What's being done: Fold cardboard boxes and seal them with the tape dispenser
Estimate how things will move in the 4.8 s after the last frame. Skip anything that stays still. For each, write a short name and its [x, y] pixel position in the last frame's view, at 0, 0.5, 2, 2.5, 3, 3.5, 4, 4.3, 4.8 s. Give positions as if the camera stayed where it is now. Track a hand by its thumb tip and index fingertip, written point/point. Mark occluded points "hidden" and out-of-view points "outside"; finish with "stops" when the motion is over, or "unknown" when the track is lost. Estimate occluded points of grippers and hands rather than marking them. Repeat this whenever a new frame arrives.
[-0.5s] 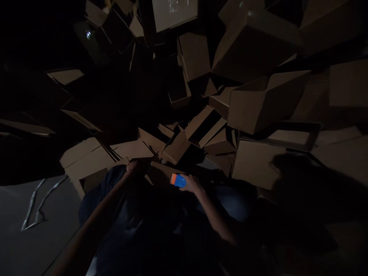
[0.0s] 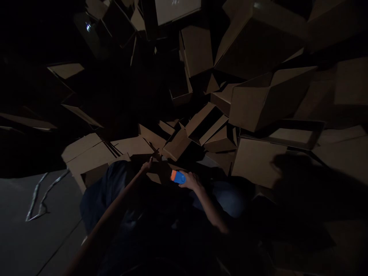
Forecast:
right hand: [181, 186]/[179, 170] [181, 186]/[179, 171] [182, 181]/[180, 171] [182, 180]/[180, 172] [180, 178]/[179, 171] [179, 182]/[180, 171] stops

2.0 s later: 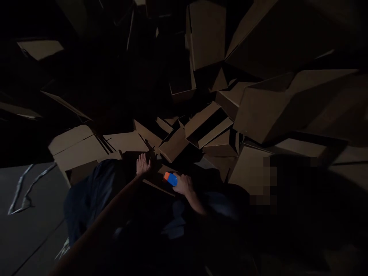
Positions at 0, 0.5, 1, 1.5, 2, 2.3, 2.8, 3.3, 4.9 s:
blue and orange tape dispenser: [171, 179] [170, 179] [171, 177] [172, 179] [171, 179] [171, 180] [170, 179] [166, 181] [198, 199]
left hand: [149, 159]/[145, 155] [165, 165]/[165, 161] [165, 163]/[165, 164] [140, 160]/[142, 157] [143, 176]/[142, 163] [147, 174]/[152, 162] [150, 177]/[161, 164] [158, 162]/[161, 157] [159, 164]/[160, 162]
right hand: [174, 187]/[173, 176] [174, 186]/[173, 177] [173, 183]/[172, 175] [170, 187]/[173, 176] [171, 187]/[173, 175] [170, 188]/[173, 176] [168, 188]/[172, 175] [165, 190]/[168, 179] [202, 205]/[200, 192]

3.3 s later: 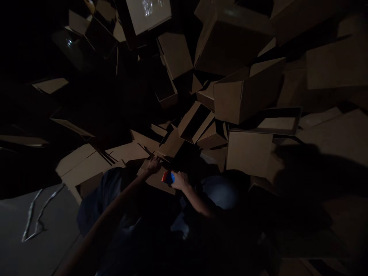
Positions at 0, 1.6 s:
blue and orange tape dispenser: [169, 178] [200, 186]
right hand: [170, 185]/[171, 175] [204, 190]/[201, 180]

